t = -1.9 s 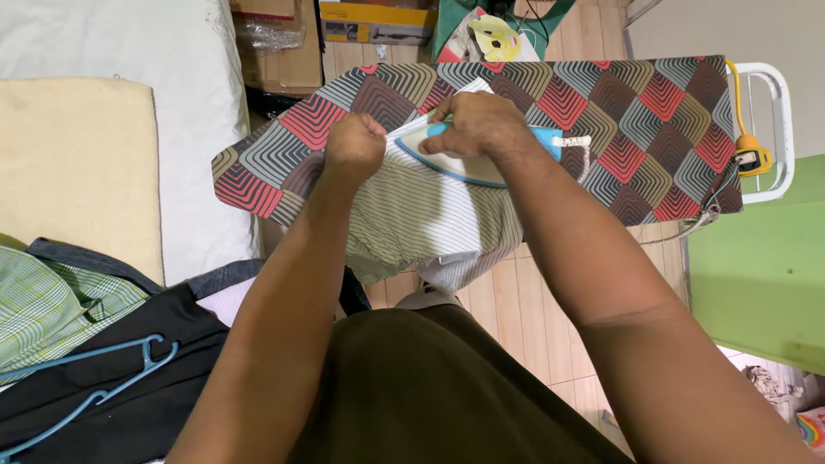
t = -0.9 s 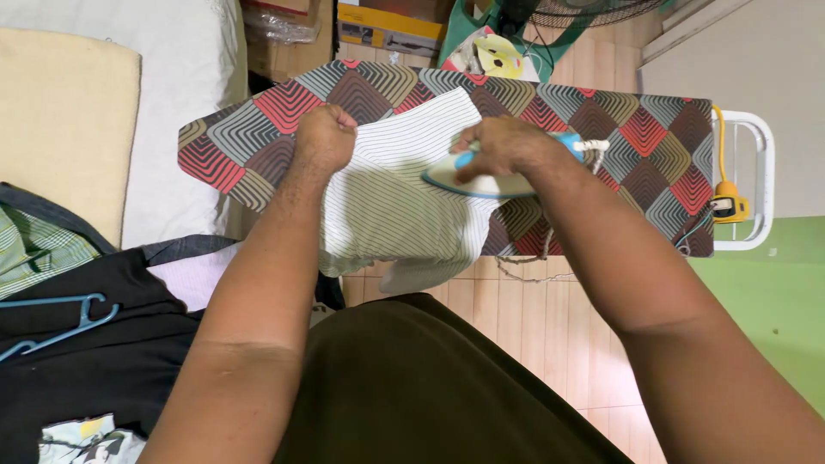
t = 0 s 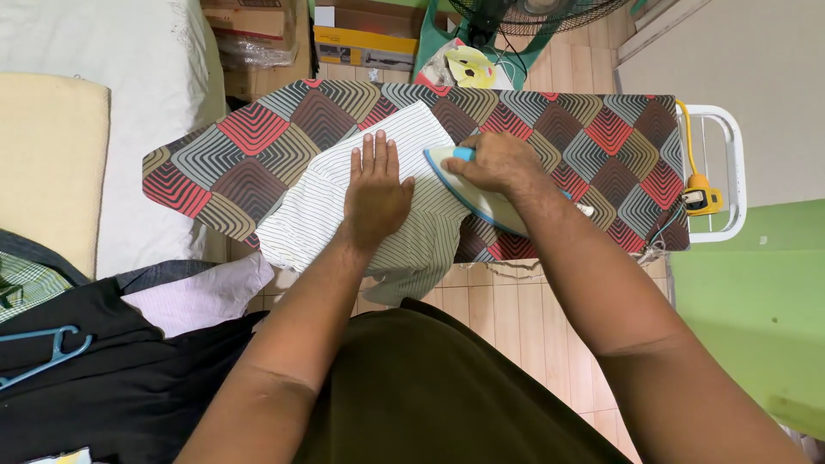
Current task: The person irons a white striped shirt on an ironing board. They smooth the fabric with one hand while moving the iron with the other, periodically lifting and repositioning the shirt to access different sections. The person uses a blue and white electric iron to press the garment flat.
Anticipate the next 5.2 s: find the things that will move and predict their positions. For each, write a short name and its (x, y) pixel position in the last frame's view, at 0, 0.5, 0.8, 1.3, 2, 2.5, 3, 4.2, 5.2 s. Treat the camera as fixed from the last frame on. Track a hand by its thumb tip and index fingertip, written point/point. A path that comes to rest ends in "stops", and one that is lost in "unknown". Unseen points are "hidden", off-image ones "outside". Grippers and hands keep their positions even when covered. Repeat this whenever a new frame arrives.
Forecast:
blue and white electric iron: (487, 191) (492, 180) (499, 196) (510, 201) (503, 204) (496, 209) (490, 185) (560, 132) (579, 149)
left hand: (412, 180)/(389, 143) (413, 177)/(388, 139) (412, 176)/(387, 139) (411, 167)/(386, 139) (406, 165)/(384, 141) (390, 156)/(378, 133) (387, 152)/(374, 132) (405, 175)/(377, 135) (382, 143)/(365, 122)
right hand: (445, 171)/(462, 151) (448, 158)/(468, 139) (457, 190)/(469, 167) (473, 215)/(471, 183) (457, 216)/(463, 183) (450, 211)/(455, 182) (449, 154)/(469, 144) (574, 94)/(590, 86) (483, 184)/(489, 180)

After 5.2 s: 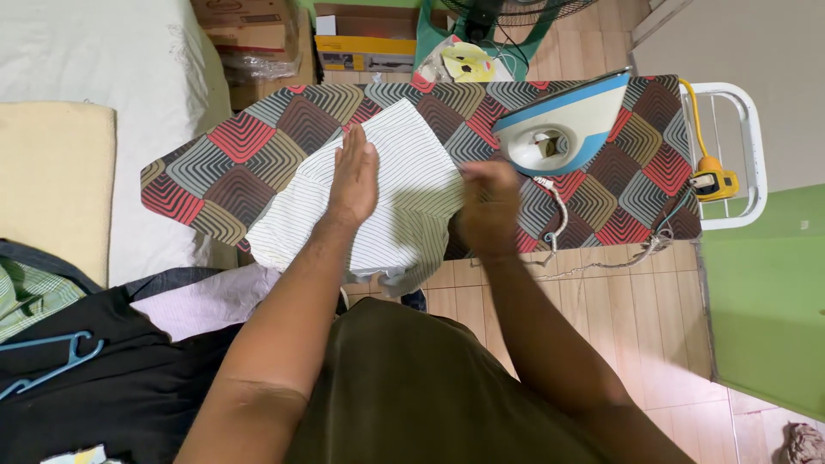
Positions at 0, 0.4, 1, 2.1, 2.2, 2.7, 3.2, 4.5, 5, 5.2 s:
white striped shirt: (361, 201) (365, 209) (359, 228) (335, 308) (327, 330) (350, 295) (341, 330) (395, 312) (390, 340) (391, 316)
left hand: (370, 141)/(356, 122) (288, 173)/(278, 162) (298, 224)/(278, 228) (309, 262)/(304, 263) (336, 279)/(327, 276) (304, 287)/(320, 285) (304, 278)/(300, 275) (370, 256)/(367, 256) (417, 268)/(418, 263) (371, 253)/(367, 248)
right hand: (468, 174)/(473, 169) (368, 219)/(363, 199) (330, 245)/(323, 164) (358, 280)/(389, 220) (328, 319)/(339, 252) (378, 271)/(365, 269) (371, 288)/(375, 263) (416, 286)/(415, 285) (439, 288)/(436, 292) (460, 270)/(454, 277)

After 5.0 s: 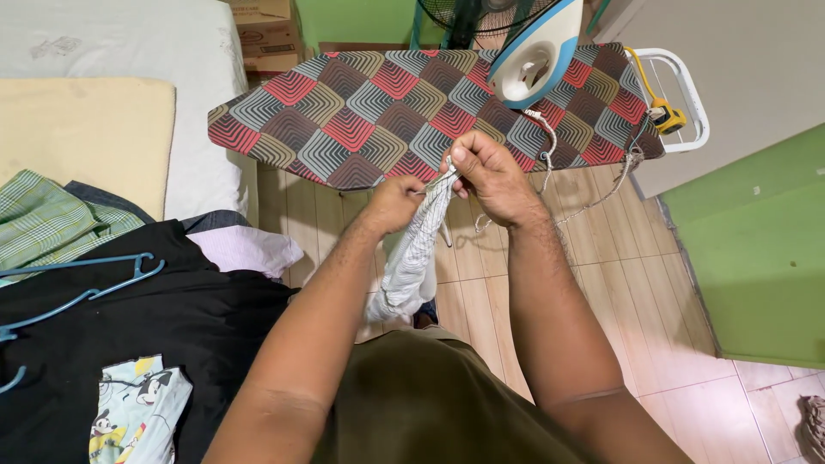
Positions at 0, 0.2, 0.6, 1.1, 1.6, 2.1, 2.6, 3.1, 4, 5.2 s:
white striped shirt: (412, 251) (412, 233) (387, 211) (385, 204) (413, 217) (382, 200) (371, 177) (372, 191) (333, 150) (350, 155)
left hand: (429, 199)/(429, 198) (388, 188)/(385, 186) (348, 173)/(351, 165) (346, 185)/(353, 168) (365, 164)/(361, 161) (350, 147)/(345, 143) (337, 132)/(335, 128) (323, 120)/(322, 119) (259, 73)/(259, 69) (357, 79)/(350, 83)
right hand: (456, 148)/(453, 159) (470, 150)/(465, 162) (455, 190)/(436, 186) (440, 173)/(445, 172) (474, 129)/(481, 133) (468, 176)/(473, 172) (465, 161)/(466, 158) (470, 151)/(475, 133) (405, 117)/(404, 112) (434, 105)/(447, 108)

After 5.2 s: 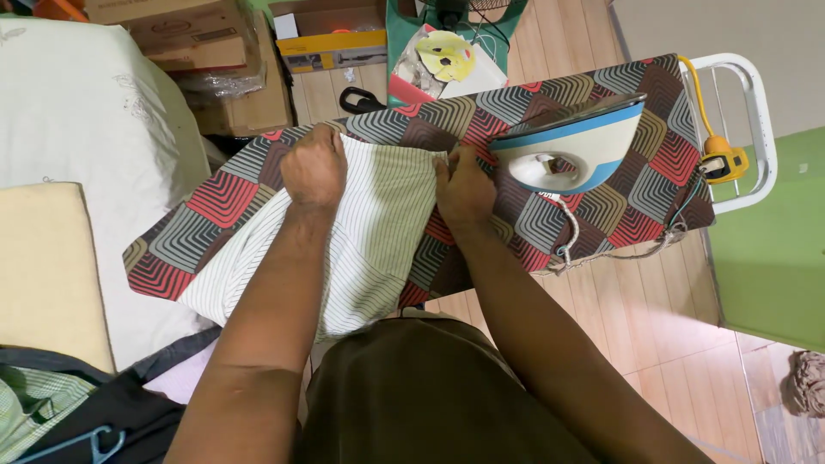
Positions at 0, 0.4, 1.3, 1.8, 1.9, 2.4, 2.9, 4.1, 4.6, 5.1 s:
white striped shirt: (342, 238) (327, 237) (325, 231) (326, 229) (326, 227) (328, 227) (331, 228) (321, 231) stops
left hand: (337, 135)/(329, 142) (416, 172)/(373, 146) (417, 176)/(369, 131) (421, 180)/(371, 130) (419, 179)/(370, 127) (418, 174)/(368, 125) (416, 176)/(369, 127) (419, 178)/(369, 125) (419, 177)/(369, 125) (406, 174)/(365, 128)
right hand: (438, 161)/(454, 160) (444, 159)/(452, 154) (415, 218)/(421, 226) (415, 233)/(431, 219) (417, 241)/(432, 227) (409, 251)/(412, 266) (425, 258)/(427, 261) (408, 280)/(422, 213) (411, 262)/(401, 235) (412, 176)/(417, 157)

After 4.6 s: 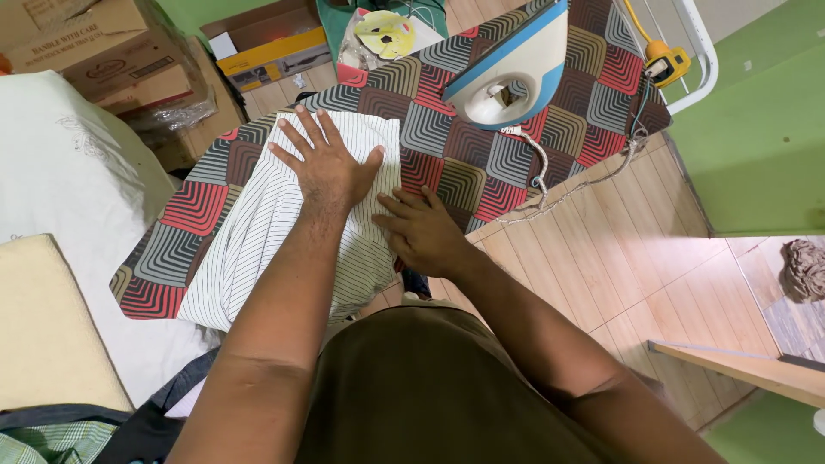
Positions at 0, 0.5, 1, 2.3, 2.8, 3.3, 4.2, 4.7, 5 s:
blue and white electric iron: (511, 75) (511, 75) (511, 75) (511, 75) (500, 68) (388, 124) (391, 152) (356, 149) (328, 143)
left hand: (379, 152)/(316, 112) (366, 153)/(313, 117) (319, 149)/(294, 114) (383, 173)/(312, 132) (384, 175)/(312, 132) (385, 179)/(304, 131) (311, 179)/(290, 139) (310, 193)/(263, 138) (298, 192)/(251, 138)
right hand: (391, 236)/(375, 212) (370, 151)/(371, 132) (352, 178)/(375, 133) (392, 248)/(409, 151) (489, 105)/(517, 86) (372, 94)/(392, 75) (377, 144)/(369, 121) (337, 142)/(328, 120) (308, 136)/(302, 117)

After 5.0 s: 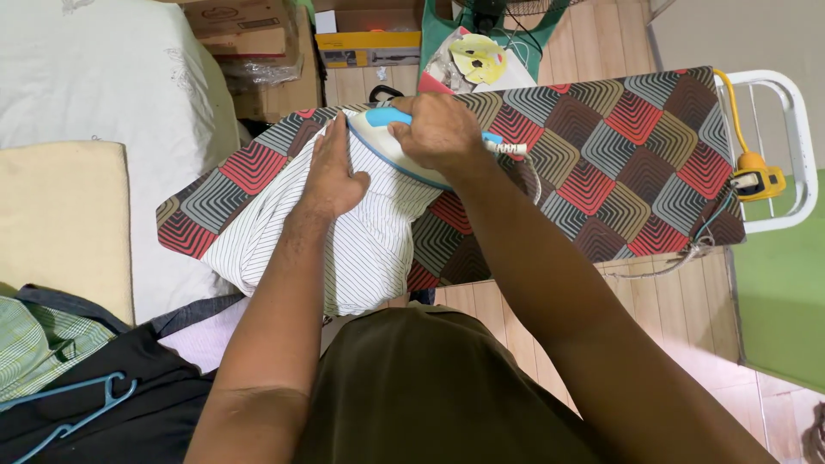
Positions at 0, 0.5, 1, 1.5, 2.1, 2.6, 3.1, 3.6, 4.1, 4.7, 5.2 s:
blue and white electric iron: (415, 147) (409, 154) (408, 149) (432, 159) (444, 142) (440, 142) (436, 156) (435, 147) (438, 151) (438, 156) (439, 164)
white striped shirt: (325, 222) (325, 222) (325, 222) (325, 222) (325, 222) (325, 222) (375, 258) (377, 259) (370, 259) (369, 261) (366, 252)
left hand: (360, 177)/(337, 114) (360, 177)/(327, 121) (433, 224)/(367, 185) (445, 281)/(380, 213) (419, 257)/(368, 204) (421, 265)/(366, 223) (427, 252)/(418, 246) (429, 255)/(424, 256) (421, 247)/(417, 262) (431, 251)/(410, 259) (429, 260)/(404, 261)
right hand: (392, 132)/(392, 112) (377, 139)/(370, 117) (376, 137)/(369, 111) (397, 151)/(397, 123) (424, 158)/(402, 130) (425, 167)/(398, 152) (422, 179)/(394, 165) (426, 170)/(395, 156) (433, 173)/(403, 162) (429, 178)/(404, 163) (428, 196)/(407, 178)

